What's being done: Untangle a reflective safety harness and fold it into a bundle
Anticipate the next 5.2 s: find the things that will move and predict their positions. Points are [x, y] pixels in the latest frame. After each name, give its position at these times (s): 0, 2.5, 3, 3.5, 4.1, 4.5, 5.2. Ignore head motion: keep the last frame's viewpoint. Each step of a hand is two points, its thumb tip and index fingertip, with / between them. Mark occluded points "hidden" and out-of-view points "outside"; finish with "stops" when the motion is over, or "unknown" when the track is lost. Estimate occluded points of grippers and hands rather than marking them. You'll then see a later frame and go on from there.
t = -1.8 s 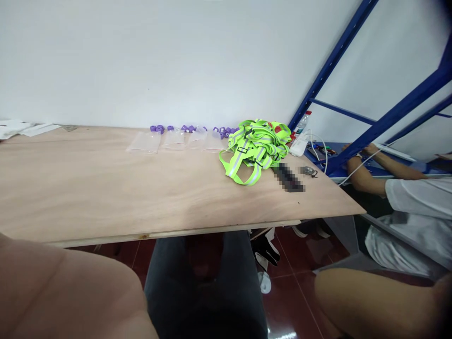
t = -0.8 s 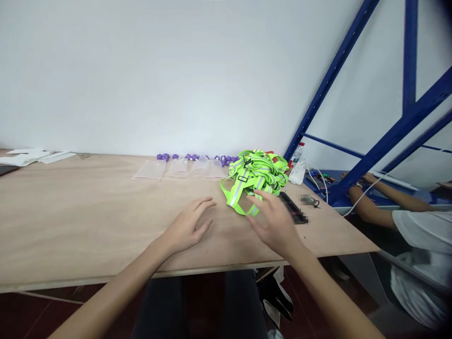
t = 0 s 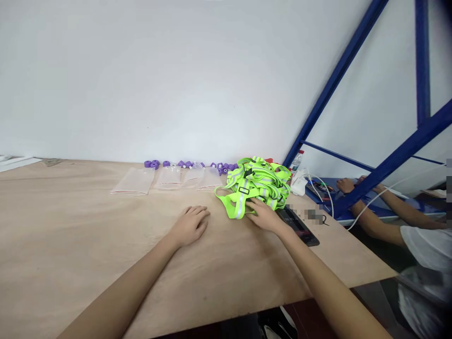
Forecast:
neon green reflective safety harness: [240, 200] [179, 231] [181, 234] [193, 226] [193, 223] [196, 222] [198, 218]
left hand: [205, 221]/[211, 214] [170, 197]/[166, 188] [188, 264]/[196, 228] [203, 236]/[206, 231] [194, 217]/[196, 207] [183, 214]/[186, 216] [178, 200]/[179, 205]
right hand: [249, 213]/[243, 203] [225, 238]/[208, 213] [245, 212]/[242, 211] [270, 166]/[271, 155] [209, 221]/[206, 211] [222, 206]/[220, 207] [229, 203]/[227, 209]

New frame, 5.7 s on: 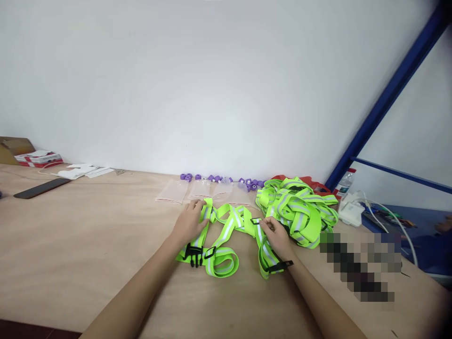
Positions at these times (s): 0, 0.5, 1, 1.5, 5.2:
left hand: [207, 218]/[207, 206] [219, 251]/[228, 249] [215, 279]/[227, 242] [227, 236]/[220, 240] unknown
right hand: [259, 219]/[264, 227] [254, 224]/[258, 223] [249, 237]/[247, 221] [252, 227]/[254, 224] [255, 227]/[253, 222]

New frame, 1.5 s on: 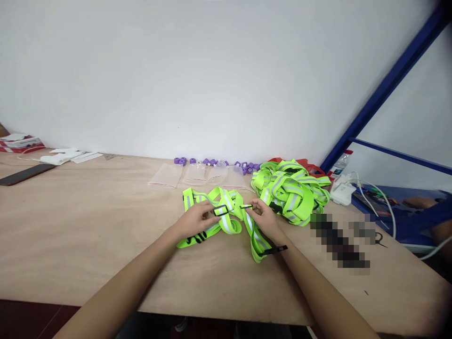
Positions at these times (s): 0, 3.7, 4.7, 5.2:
right hand: [246, 207]/[248, 205] [249, 208]/[247, 203] [250, 207]/[248, 203] [249, 207]/[249, 195]

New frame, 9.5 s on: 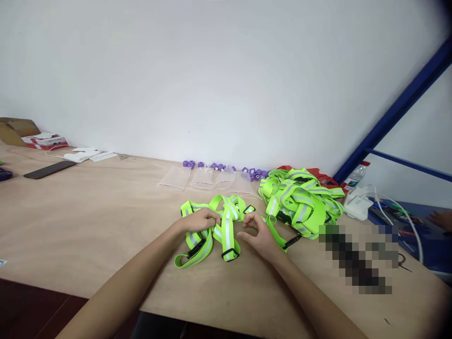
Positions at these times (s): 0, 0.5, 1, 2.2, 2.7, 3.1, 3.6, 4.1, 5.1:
neon green reflective safety harness: [226, 224] [224, 222] [222, 221] [221, 221] [225, 227] [225, 228] [216, 217] [216, 219] [228, 231]
left hand: [213, 225]/[220, 229] [221, 220]/[211, 223] [222, 216]/[213, 223] [219, 241]/[207, 240] [220, 240]/[217, 246] [217, 218]/[220, 203] [197, 188]/[195, 195] [211, 194]/[215, 191] [233, 224]/[229, 208]
right hand: [237, 230]/[246, 223] [235, 237]/[227, 235] [225, 245]/[223, 230] [234, 232]/[236, 229] [246, 219]/[246, 207] [266, 206]/[266, 202] [266, 204]/[263, 208] [250, 219]/[247, 214] [250, 220]/[251, 213]

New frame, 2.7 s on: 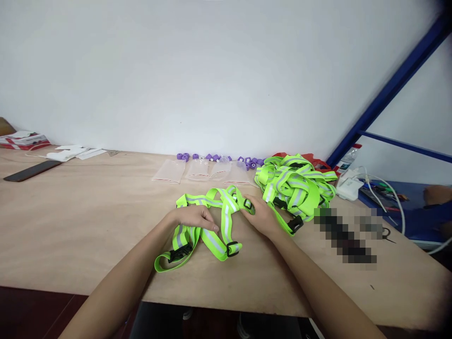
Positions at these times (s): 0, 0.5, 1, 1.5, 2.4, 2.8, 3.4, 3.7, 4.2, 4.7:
neon green reflective safety harness: [223, 217] [223, 218] [214, 207] [214, 210] [226, 220] [225, 227] [221, 223] [222, 220] [215, 210] [214, 214]
left hand: [218, 229]/[216, 235] [215, 208]/[217, 193] [192, 180]/[191, 187] [207, 185]/[211, 182] [230, 213]/[226, 198] [234, 220]/[233, 218] [231, 204]/[231, 200] [226, 202]/[228, 200] [204, 180]/[203, 181] [201, 181]/[200, 182]
right hand: [243, 208]/[243, 196] [262, 194]/[262, 190] [263, 192]/[260, 196] [247, 207]/[244, 202] [247, 208]/[248, 201] [242, 208]/[241, 211] [234, 213]/[235, 215] [253, 197]/[253, 204] [238, 217]/[239, 212] [239, 228]/[236, 226]

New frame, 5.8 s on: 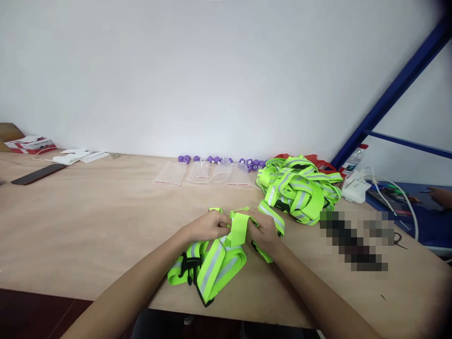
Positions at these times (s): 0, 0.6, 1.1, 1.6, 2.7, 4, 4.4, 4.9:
neon green reflective safety harness: [222, 247] [225, 245] [223, 244] [223, 246] [222, 250] [224, 246] [220, 230] [229, 201]
left hand: [232, 233]/[223, 238] [238, 224]/[237, 230] [230, 211]/[231, 210] [233, 215]/[226, 225] [234, 213]/[233, 228] [229, 223]/[236, 208] [217, 192]/[219, 202] [196, 177]/[199, 176]
right hand: [244, 216]/[232, 214] [244, 214]/[232, 202] [236, 218]/[233, 203] [251, 209]/[249, 210] [237, 219]/[232, 209] [239, 224]/[234, 225] [248, 211]/[248, 209] [274, 196]/[274, 197]

